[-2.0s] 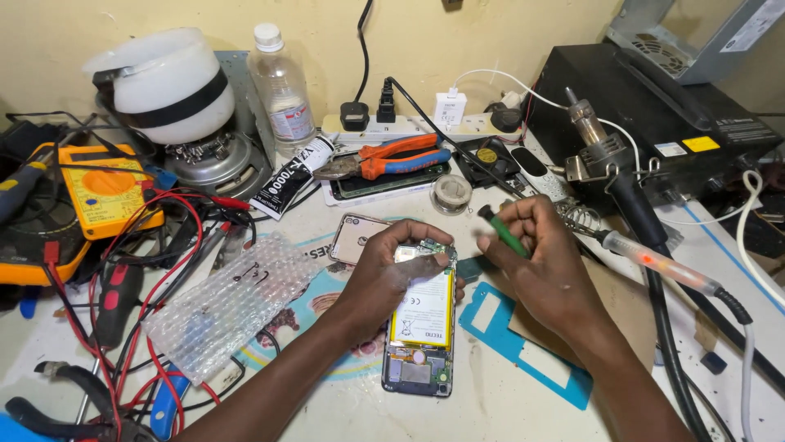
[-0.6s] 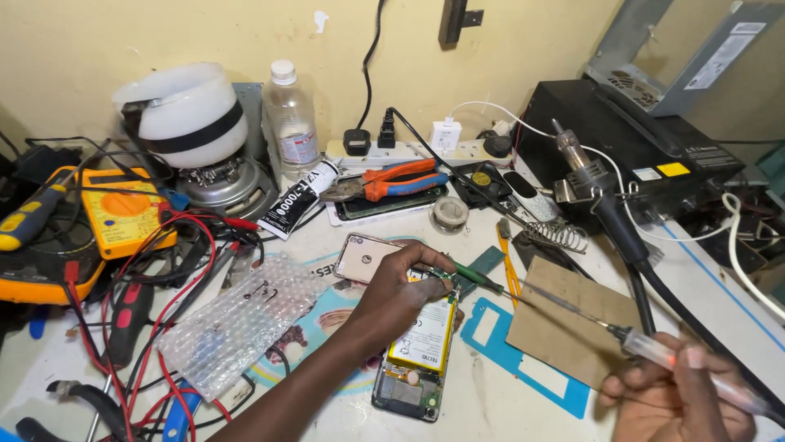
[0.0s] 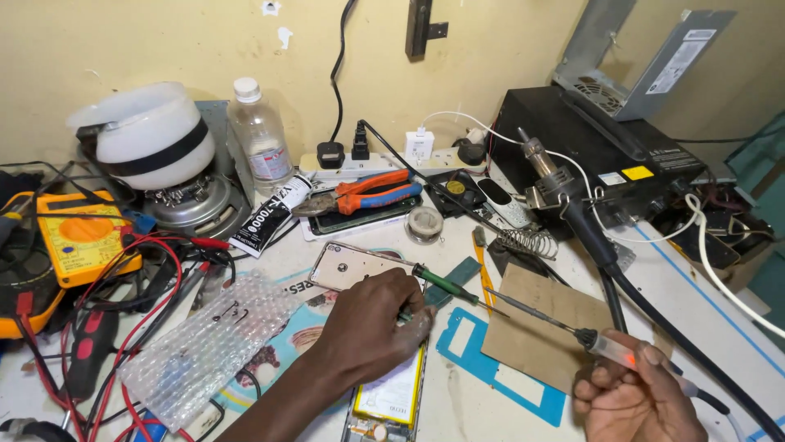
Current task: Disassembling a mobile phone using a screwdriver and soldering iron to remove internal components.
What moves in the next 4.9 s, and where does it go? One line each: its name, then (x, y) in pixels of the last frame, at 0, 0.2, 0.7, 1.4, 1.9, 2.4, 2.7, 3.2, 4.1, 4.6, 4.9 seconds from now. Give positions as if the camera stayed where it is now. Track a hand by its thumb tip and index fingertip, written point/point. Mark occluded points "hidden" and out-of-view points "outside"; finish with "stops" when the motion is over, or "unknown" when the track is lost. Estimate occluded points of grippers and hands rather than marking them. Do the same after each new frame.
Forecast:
green-handled screwdriver: (451, 287) (449, 286) (444, 281) (439, 245) stops
clear-handled soldering iron: (607, 349) (603, 347) (603, 353) (616, 351) (627, 358) (587, 391) (560, 396) (582, 376) (610, 384) (570, 411) (559, 412)
opened phone with yellow-edged battery: (390, 383) (390, 383) (390, 383) (390, 383) (390, 383) (390, 383) (390, 383) (390, 383) (390, 383) (383, 414) (383, 415)
small green circuit board: (405, 278) (405, 278) (405, 278) (405, 278) hidden hidden hidden hidden hidden (405, 352) (405, 351)
dark sandpaper strip: (459, 275) (459, 275) (459, 275) (433, 281) (460, 314) (463, 320) (458, 320) (455, 318) (452, 311) stops
left hand: (429, 316)/(415, 323) (429, 328)/(417, 303) (401, 310)/(407, 308) (431, 260)/(420, 266) (425, 308)/(448, 304) (421, 323)/(447, 317) (412, 325)/(433, 324) (408, 332)/(431, 318) (407, 327)/(427, 306) (408, 346)/(410, 333) (408, 343)/(405, 338)
right hand: (647, 353)/(609, 337) (637, 349)/(607, 335) (641, 353)/(607, 341) (693, 363)/(616, 327) (714, 374)/(626, 341) (568, 372)/(577, 359) (536, 374)/(541, 380) (559, 359)/(560, 372) (578, 373)/(584, 371) (561, 402)/(558, 390) (549, 406)/(542, 387)

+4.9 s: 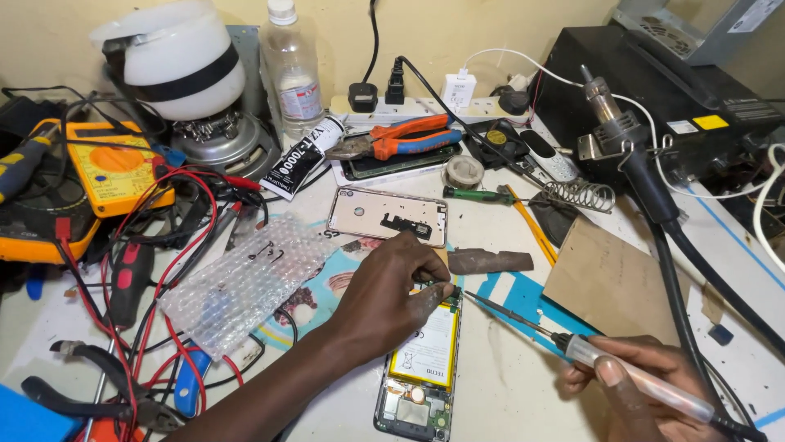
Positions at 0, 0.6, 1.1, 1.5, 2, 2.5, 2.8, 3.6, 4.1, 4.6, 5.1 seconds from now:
clear-handled soldering iron: (607, 363) (601, 362) (598, 362) (598, 362) (597, 360) (612, 357) (733, 310) (674, 225) stops
small green circuit board: (450, 296) (450, 294) (449, 294) (450, 294) (448, 291) (448, 280) (447, 272) (448, 257) (448, 241) (448, 236) (457, 249)
left hand: (449, 290)/(447, 285) (450, 287)/(455, 280) (451, 287)/(455, 276) (450, 285)/(456, 274) (450, 281)/(457, 274) (449, 270)/(453, 269) (444, 261)/(449, 259) (441, 256)/(442, 244) (438, 246)/(437, 227) (450, 246)/(445, 235) (460, 257)/(455, 249)
right hand: (597, 357)/(585, 340) (591, 359)/(584, 343) (589, 359)/(583, 343) (591, 360)/(584, 341) (589, 358)/(581, 340) (607, 350)/(596, 338) (749, 296)/(740, 287) (566, 292)/(570, 273) (459, 261)/(457, 232) (460, 254)/(463, 240) (468, 237)/(461, 246)

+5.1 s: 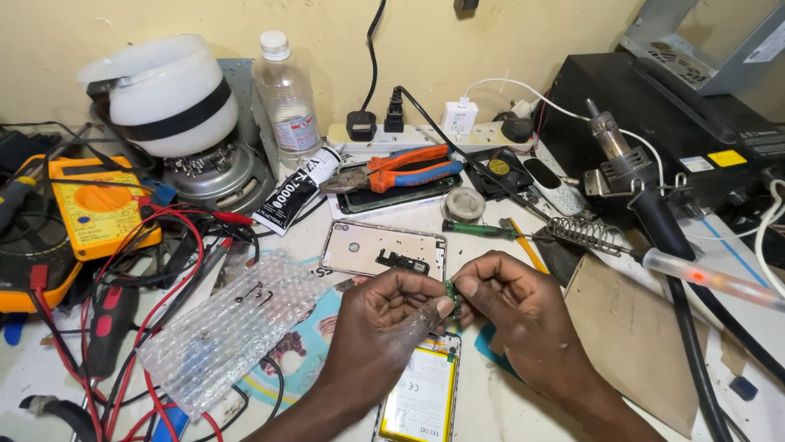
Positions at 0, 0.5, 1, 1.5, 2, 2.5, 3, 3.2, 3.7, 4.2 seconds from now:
opened phone with yellow-edged battery: (420, 399) (420, 399) (420, 399) (420, 399) (420, 399) (420, 399) (420, 399) (420, 399) (420, 399) (422, 383)
small green circuit board: (451, 297) (446, 288) (432, 275) (431, 273) (441, 274) (445, 277) (440, 279) (445, 277) (457, 265) (488, 243)
left hand: (453, 308)/(449, 297) (447, 302)/(440, 292) (424, 289)/(421, 278) (421, 289)/(421, 279) (427, 289)/(424, 251) (439, 294)/(432, 252) (444, 304)/(437, 262) (440, 300)/(437, 262) (438, 293)/(435, 247) (481, 413)/(403, 301)
right hand: (463, 282)/(457, 290) (455, 271)/(454, 267) (462, 270)/(449, 275) (453, 292)/(448, 273) (467, 282)/(456, 265) (473, 282)/(462, 266) (462, 279)/(455, 267) (467, 276)/(451, 264) (472, 263)/(472, 266) (500, 243)/(503, 253)

